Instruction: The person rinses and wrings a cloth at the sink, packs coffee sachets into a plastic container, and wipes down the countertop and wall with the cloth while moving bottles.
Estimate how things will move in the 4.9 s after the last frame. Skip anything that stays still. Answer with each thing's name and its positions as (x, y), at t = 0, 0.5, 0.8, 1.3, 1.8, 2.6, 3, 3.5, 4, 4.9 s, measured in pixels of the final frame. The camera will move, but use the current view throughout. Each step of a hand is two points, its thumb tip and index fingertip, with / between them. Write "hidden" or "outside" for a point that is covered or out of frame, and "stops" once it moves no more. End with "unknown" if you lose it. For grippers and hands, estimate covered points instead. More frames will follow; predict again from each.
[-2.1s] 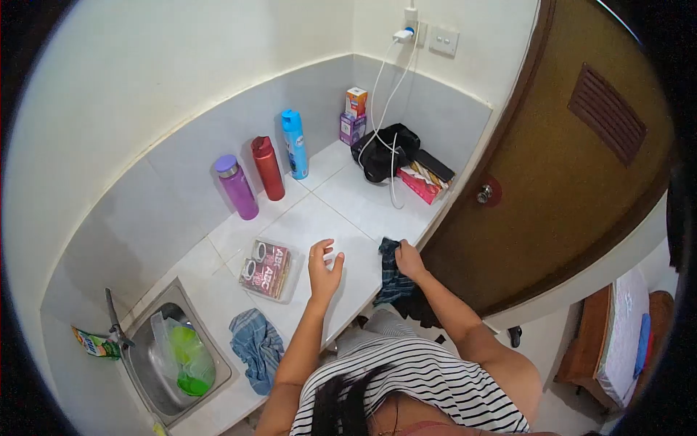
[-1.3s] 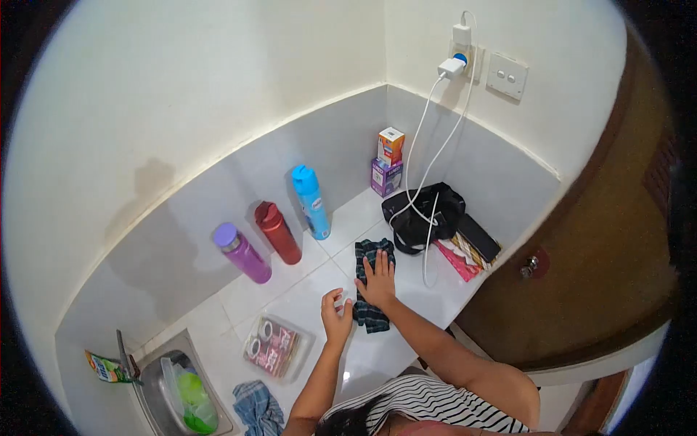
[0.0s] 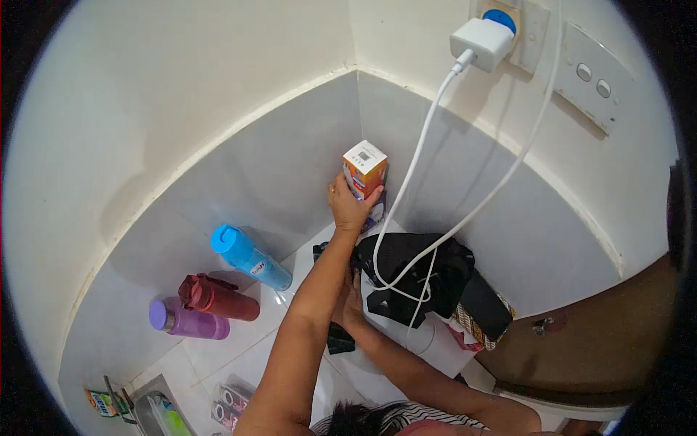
dark plaid cloth: (338, 316) (330, 323) (338, 376) (317, 339) (319, 247) (327, 249) (326, 263) (308, 316) (309, 312) (302, 304)
stacked orange and purple boxes: (366, 185) (281, 249) (267, 369) (272, 366) (275, 362) (275, 364) (274, 362) (277, 362) (271, 353) (271, 355)
left hand: (381, 190)/(346, 171) (308, 255)/(250, 241) (289, 381)/(242, 367) (291, 376)/(249, 365) (292, 365)/(253, 351) (292, 364)/(255, 349) (291, 361)/(250, 349) (292, 368)/(264, 351) (292, 368)/(249, 352) (292, 367)/(252, 352)
right hand: (317, 296)/(327, 266) (321, 294)/(326, 270) (333, 347)/(332, 322) (313, 310)/(320, 285) (342, 221)/(370, 211) (343, 220)/(378, 209) (349, 230)/(357, 211) (315, 287)/(300, 278) (351, 242)/(356, 228) (305, 299)/(301, 285)

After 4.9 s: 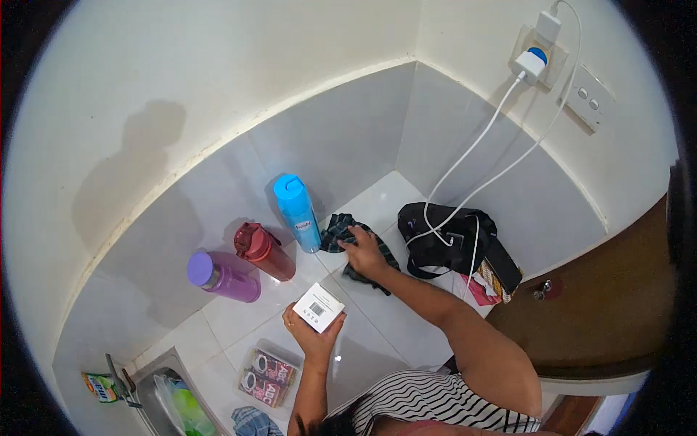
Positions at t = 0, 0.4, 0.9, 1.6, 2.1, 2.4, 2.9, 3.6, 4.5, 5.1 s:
dark plaid cloth: (359, 251) (363, 100) (378, 118) (402, 115) (412, 163) (387, 181) (385, 195) (379, 192) (376, 285) (421, 375)
left hand: (343, 317)/(302, 304) (332, 323)/(290, 307) (339, 325)/(300, 316) (335, 318)/(297, 304) (334, 316)/(292, 299) (336, 313)/(291, 295) (341, 316)/(301, 301) (343, 314)/(318, 297) (342, 313)/(302, 294) (347, 318)/(307, 300)
right hand: (345, 256)/(342, 242) (365, 103)/(387, 77) (372, 116)/(393, 101) (406, 105)/(419, 91) (399, 160)/(399, 148) (384, 173)/(397, 159) (386, 193)/(406, 182) (376, 188)/(386, 176) (354, 275)/(349, 258) (398, 352)/(390, 338)

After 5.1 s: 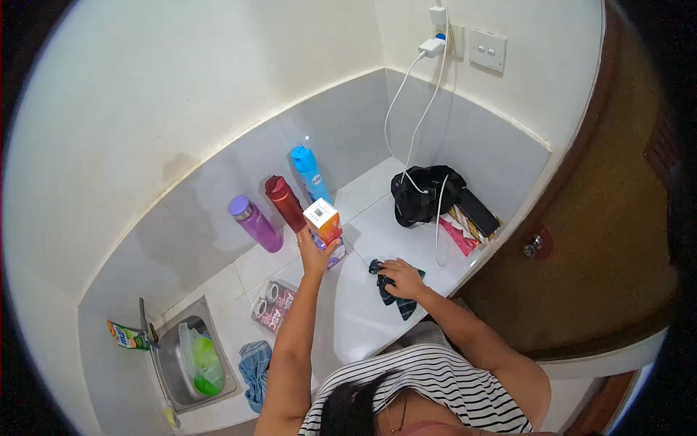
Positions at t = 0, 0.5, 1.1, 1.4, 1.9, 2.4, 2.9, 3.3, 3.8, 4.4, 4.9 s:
dark plaid cloth: (396, 288) (394, 266) (391, 252) (393, 251) (392, 250) (392, 248) (372, 220) (357, 217) (348, 226) (339, 255) (370, 302)
stacked orange and purple boxes: (326, 231) (352, 180) (388, 137) (393, 135) (389, 138) stops
left hand: (340, 240)/(310, 223) (366, 186)/(338, 172) (400, 146)/(380, 133) (404, 140)/(380, 131) (397, 142)/(376, 131) (398, 149)/(375, 139) (359, 232)/(345, 225) (349, 297)/(338, 292) (348, 298)/(339, 294) (334, 302)/(332, 298) (328, 304)/(324, 301)
right hand: (387, 287)/(380, 273) (384, 265)/(378, 252) (382, 253)/(376, 237) (381, 251)/(376, 235) (382, 251)/(377, 235) (382, 249)/(377, 230) (365, 222)/(369, 206) (349, 220)/(345, 207) (339, 227)/(338, 213) (331, 259)/(323, 246) (373, 307)/(355, 302)

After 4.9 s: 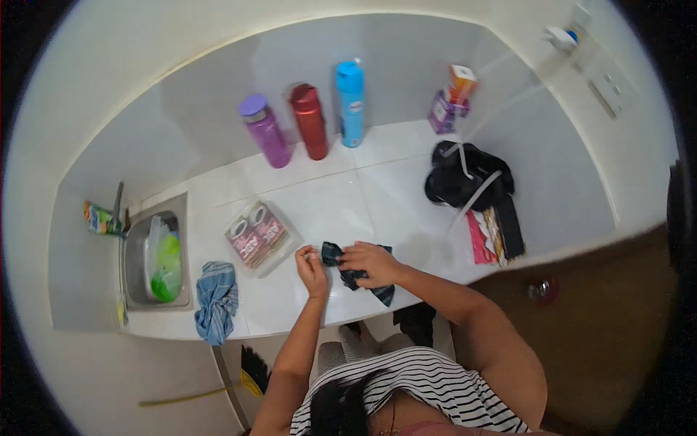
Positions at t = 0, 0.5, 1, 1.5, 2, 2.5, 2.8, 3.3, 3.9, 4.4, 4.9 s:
dark plaid cloth: (359, 270) (384, 285) (410, 292) (441, 257) (412, 296) (416, 286) (363, 284) (364, 251) (384, 265) (401, 264) (406, 260)
clear plastic container of coffee sachets: (261, 237) (261, 237) (261, 237) (261, 237) (261, 237) (261, 237) (261, 237) (261, 237) (278, 229) (376, 182) (411, 150)
white charging cable: (464, 210) (464, 210) (450, 209) (444, 186) (432, 198) (444, 203) stops
left hand: (312, 253)/(310, 247) (328, 242)/(329, 240) (451, 247)/(449, 250) (461, 208)/(463, 218) (444, 226)/(444, 233) (402, 250)/(403, 239) (313, 282)/(309, 274) (245, 266)/(243, 262) (256, 256)/(258, 245) (336, 193)/(343, 186) (381, 155)/(384, 149)
right hand: (360, 277)/(343, 264) (372, 294)/(367, 274) (396, 295)/(401, 276) (434, 242)/(442, 226) (394, 293)/(396, 270) (402, 288)/(402, 266) (351, 291)/(344, 271) (354, 252)/(350, 233) (374, 268)/(371, 246) (391, 268)/(389, 246) (395, 268)/(391, 245)

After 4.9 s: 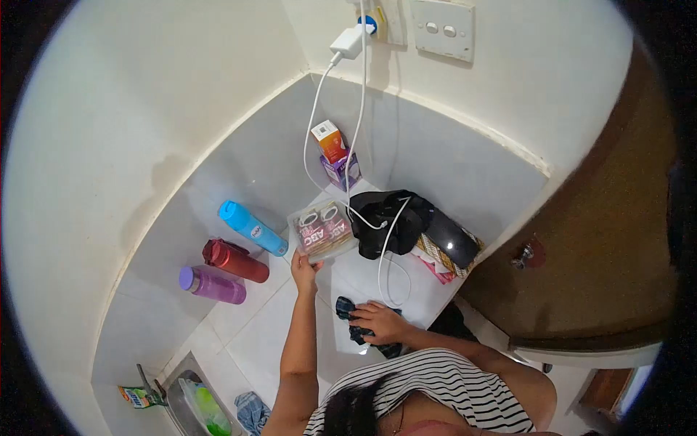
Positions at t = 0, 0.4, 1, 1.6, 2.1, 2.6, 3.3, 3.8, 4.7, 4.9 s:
dark plaid cloth: (371, 327) (369, 324) (363, 319) (341, 313) (404, 341) (367, 354) (371, 369) (320, 409) (241, 393) (234, 357)
clear plastic container of coffee sachets: (325, 230) (321, 219) (322, 207) stops
light blue striped cloth: (252, 413) (252, 413) (252, 413) (252, 413) (252, 413) (252, 413) (252, 413) (252, 413) (266, 417) (266, 416)
left hand: (303, 252)/(303, 243) (307, 240)/(307, 234) (316, 228)/(317, 220) (293, 265)/(295, 261) (329, 316)/(334, 314) (333, 355)/(336, 352) outside outside (264, 428)/(247, 424) outside
right hand: (365, 338)/(352, 323) (366, 337)/(352, 322) (357, 329)/(346, 312) (331, 321)/(319, 305) (399, 353)/(387, 342) (361, 363)/(347, 351) (370, 378)/(355, 372) (319, 416)/(305, 413) (243, 399)/(227, 393) (231, 363)/(221, 353)

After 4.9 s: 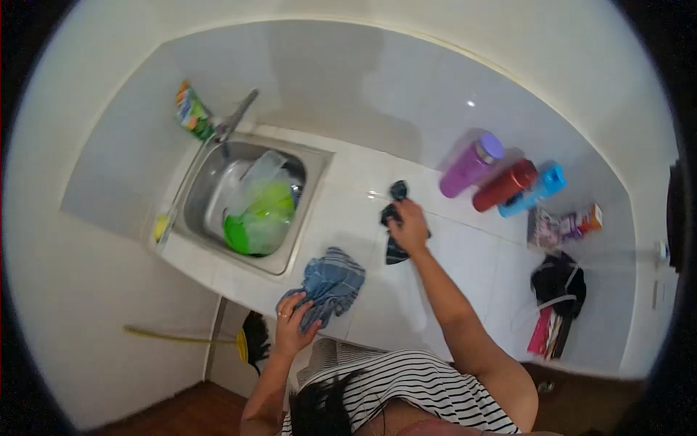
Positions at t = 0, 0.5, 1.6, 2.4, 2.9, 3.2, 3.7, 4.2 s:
dark plaid cloth: (401, 223) (394, 211) (398, 258) (375, 259) (377, 180) (323, 217) (418, 242) (325, 272)
light blue striped cloth: (326, 288) (326, 288) (326, 288) (325, 281) (329, 283) (328, 283) (326, 288) (246, 295)
left hand: (318, 322)/(311, 305) (319, 421)/(315, 417) (287, 397)/(290, 390) (331, 306)/(325, 289) (328, 303)/(323, 287) (335, 310)/(319, 282) (298, 309)/(294, 297) (232, 318)/(222, 305)
right hand: (389, 222)/(393, 204) (385, 201)/(391, 185) (390, 250)/(399, 235) (369, 253)/(370, 237) (369, 170)/(384, 161) (310, 211)/(307, 195) (407, 233)/(426, 218) (319, 269)/(318, 250)

